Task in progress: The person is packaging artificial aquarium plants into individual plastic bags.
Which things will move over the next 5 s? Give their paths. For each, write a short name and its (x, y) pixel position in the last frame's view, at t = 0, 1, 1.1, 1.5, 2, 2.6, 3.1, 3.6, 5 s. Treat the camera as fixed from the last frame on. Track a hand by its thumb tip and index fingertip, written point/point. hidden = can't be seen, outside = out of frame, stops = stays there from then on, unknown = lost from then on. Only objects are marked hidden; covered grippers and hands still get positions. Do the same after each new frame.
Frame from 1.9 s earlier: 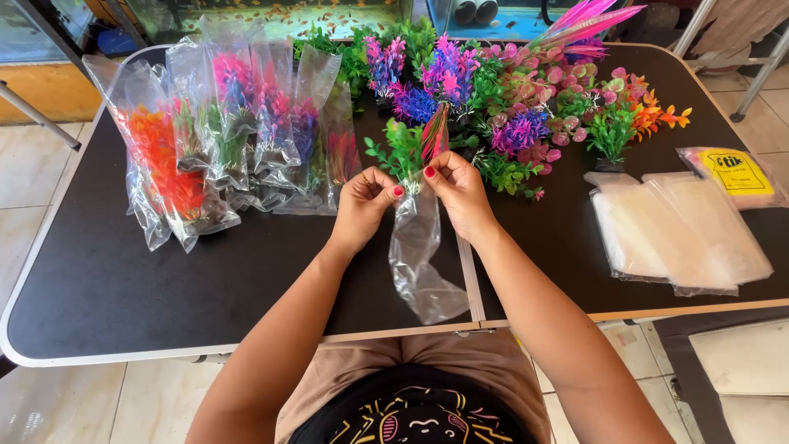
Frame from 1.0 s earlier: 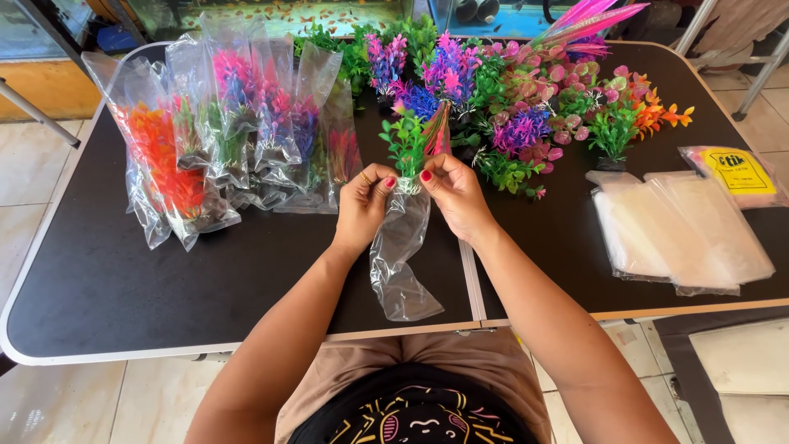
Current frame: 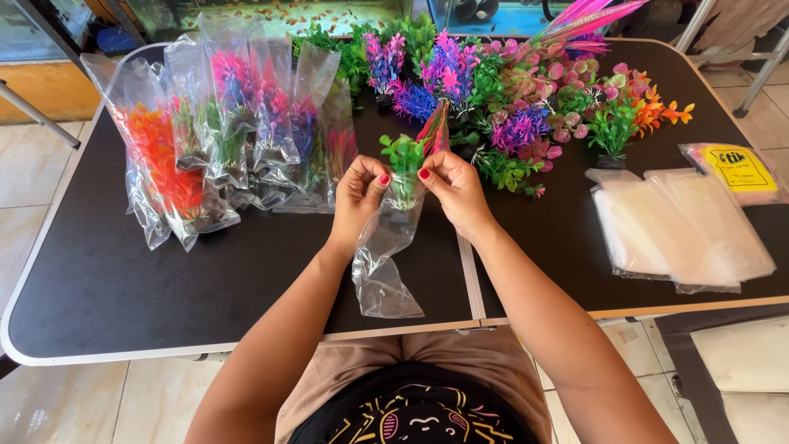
green artificial plant with pink flower: (403, 171) (408, 182) (409, 183) (406, 181) (407, 175) (419, 196) (412, 200) (411, 208) (408, 209)
clear plastic bag: (386, 247) (400, 249) (402, 249) (405, 249) (399, 248) (430, 246) (403, 246) (408, 247) (392, 235)
left hand: (388, 171)/(385, 177) (397, 178)/(394, 184) (395, 178)/(394, 184) (401, 179)/(396, 178) (401, 179)/(396, 180) (412, 193)/(405, 182) (405, 181)/(405, 174) (396, 175)/(404, 190) (390, 172)/(401, 175)
right hand: (416, 168)/(420, 170) (421, 164)/(424, 167) (420, 164)/(424, 167) (409, 179)/(418, 168) (411, 178)/(420, 177) (424, 162)/(430, 164) (420, 163)/(427, 164) (416, 165)/(421, 167) (425, 159)/(431, 158)

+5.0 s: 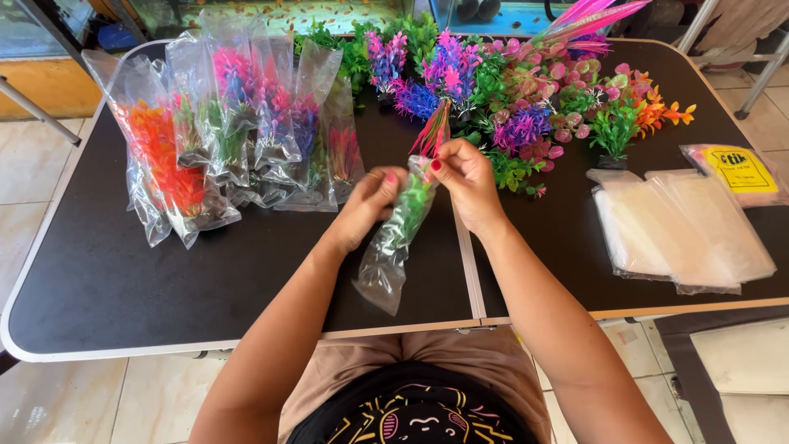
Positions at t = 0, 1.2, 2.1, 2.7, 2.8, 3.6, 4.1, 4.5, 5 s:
green artificial plant with pink flower: (413, 208) (431, 209) (431, 209) (419, 183) (413, 181) (436, 195) (445, 195) (441, 203) (439, 209)
clear plastic bag: (397, 234) (422, 234) (419, 226) (416, 200) (412, 196) (428, 210) (438, 209) (432, 216) (433, 218)
left hand: (395, 172)/(405, 175) (435, 253)/(438, 233) (432, 243)/(431, 238) (430, 221)/(427, 198) (429, 214)/(422, 195) (433, 229)/(430, 227) (432, 246)/(427, 236) (437, 236)/(437, 230) (437, 249)/(434, 232)
right hand: (430, 159)/(437, 157) (452, 144)/(451, 129) (465, 138)/(467, 110) (472, 132)/(473, 110) (454, 146)/(437, 132) (459, 146)/(462, 147) (470, 136)/(471, 132) (466, 139)/(485, 151) (473, 134)/(482, 145)

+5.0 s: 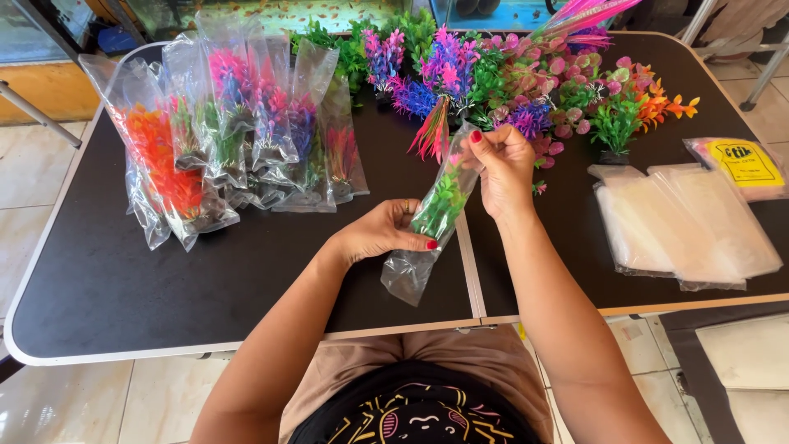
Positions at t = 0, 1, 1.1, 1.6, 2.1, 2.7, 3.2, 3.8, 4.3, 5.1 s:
green artificial plant with pink flower: (440, 207) (448, 214) (446, 214) (435, 216) (438, 218) (422, 181) (439, 182) (438, 200) (436, 211) (452, 218)
clear plastic bag: (434, 216) (443, 222) (441, 222) (432, 220) (438, 218) (426, 167) (446, 162) (444, 188) (441, 202) (455, 207)
left hand: (438, 248)/(435, 231) (440, 246)/(440, 239) (442, 253)/(440, 245) (441, 254)/(442, 238) (432, 260)/(433, 246) (432, 223)/(429, 208) (426, 239)/(433, 223) (439, 246)/(436, 236) (428, 257)/(426, 244) (442, 241)/(446, 234)
right hand: (474, 130)/(483, 141) (473, 131)/(494, 147) (473, 132)/(495, 148) (470, 135)/(479, 127) (479, 130)/(491, 120) (436, 158)/(430, 151) (450, 149)/(457, 145) (463, 137)/(474, 138) (506, 119)/(512, 134) (504, 116)/(506, 128)

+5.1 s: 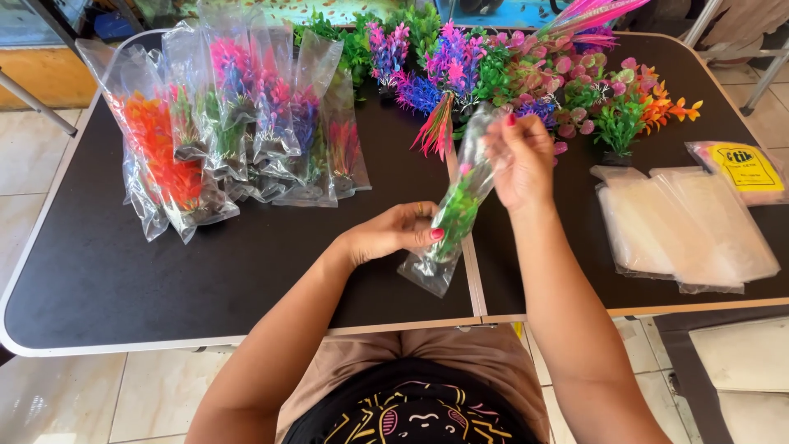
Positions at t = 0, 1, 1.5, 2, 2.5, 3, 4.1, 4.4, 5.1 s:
green artificial plant with pink flower: (456, 215) (443, 193) (442, 192) (435, 204) (413, 163) (399, 208) (412, 181) (419, 178) (405, 202)
clear plastic bag: (460, 203) (455, 162) (454, 151) (442, 183) (413, 132) (392, 182) (419, 147) (439, 150) (426, 184)
left hand: (446, 237)/(450, 231) (444, 231)/(455, 223) (436, 244)/(446, 214) (435, 248)/(425, 243) (429, 199)/(423, 188) (378, 150)/(377, 132) (387, 168)/(391, 152) (424, 207)/(416, 193) (389, 222)/(386, 207)
right hand: (510, 114)/(513, 126) (500, 68)/(514, 78) (499, 55)/(513, 64) (470, 87)/(481, 88) (434, 152)/(432, 136) (394, 219)/(395, 201) (399, 195)/(401, 177) (440, 152)/(433, 152) (512, 119)/(504, 122)

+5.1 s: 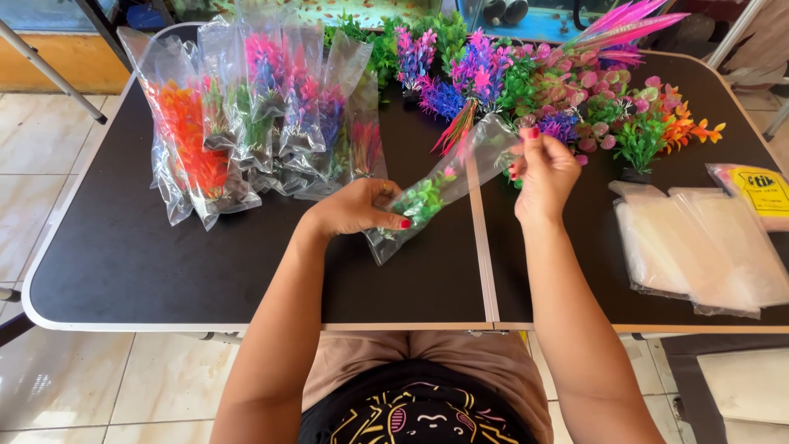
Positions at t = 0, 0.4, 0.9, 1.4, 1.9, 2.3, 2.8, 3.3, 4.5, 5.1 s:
green artificial plant with pink flower: (420, 203) (285, 86) (233, 81) (231, 81) (232, 89) stops
clear plastic bag: (443, 187) (281, 68) (232, 66) (228, 65) (228, 74) stops
clear plastic bag: hidden hidden hidden hidden hidden hidden hidden hidden (746, 178) (459, 191)
left hand: (404, 222)/(402, 207) (286, 98)/(289, 109) (224, 80)/(215, 89) (217, 64)/(194, 82) (391, 135)/(395, 130) (430, 202)/(427, 187) (432, 200)/(430, 184) (433, 199)/(430, 183) (432, 198)/(433, 181) (416, 160)/(435, 162)
right hand: (532, 129)/(524, 131) (469, 158)/(467, 154) (445, 181)/(441, 175) (446, 180)/(439, 178) (435, 194)/(430, 190) (456, 191)/(450, 186) (646, 227)/(647, 215) (670, 263)/(678, 252) (749, 202)/(724, 195) (472, 140)/(464, 138)

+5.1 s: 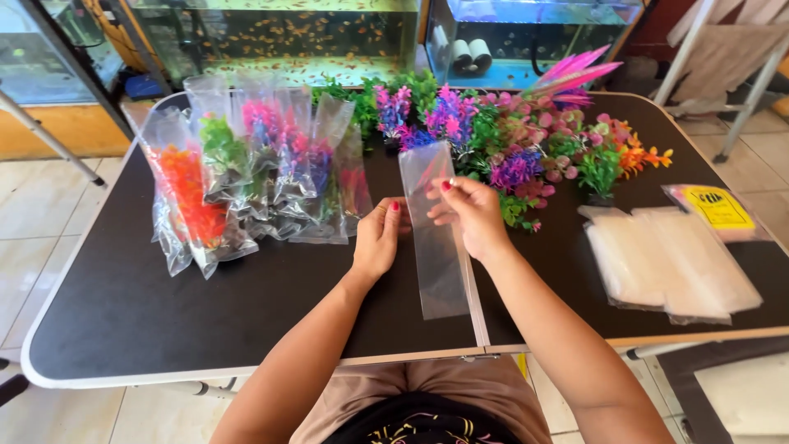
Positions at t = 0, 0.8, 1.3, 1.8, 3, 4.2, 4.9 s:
clear plastic bag: (436, 229) (416, 290) (433, 296) (400, 282) (422, 264) (426, 231) (401, 209)
left hand: (395, 204)/(412, 204) (414, 214)/(413, 216) (418, 219)/(419, 216) (413, 222)/(402, 232) (426, 241)/(422, 239) (414, 219)/(410, 226) (409, 218)/(407, 224)
right hand: (443, 183)/(437, 181) (418, 225)/(424, 226) (422, 218)/(427, 228) (411, 227)/(415, 211) (428, 210)/(424, 207) (420, 223)/(426, 231) (411, 236)/(423, 240)

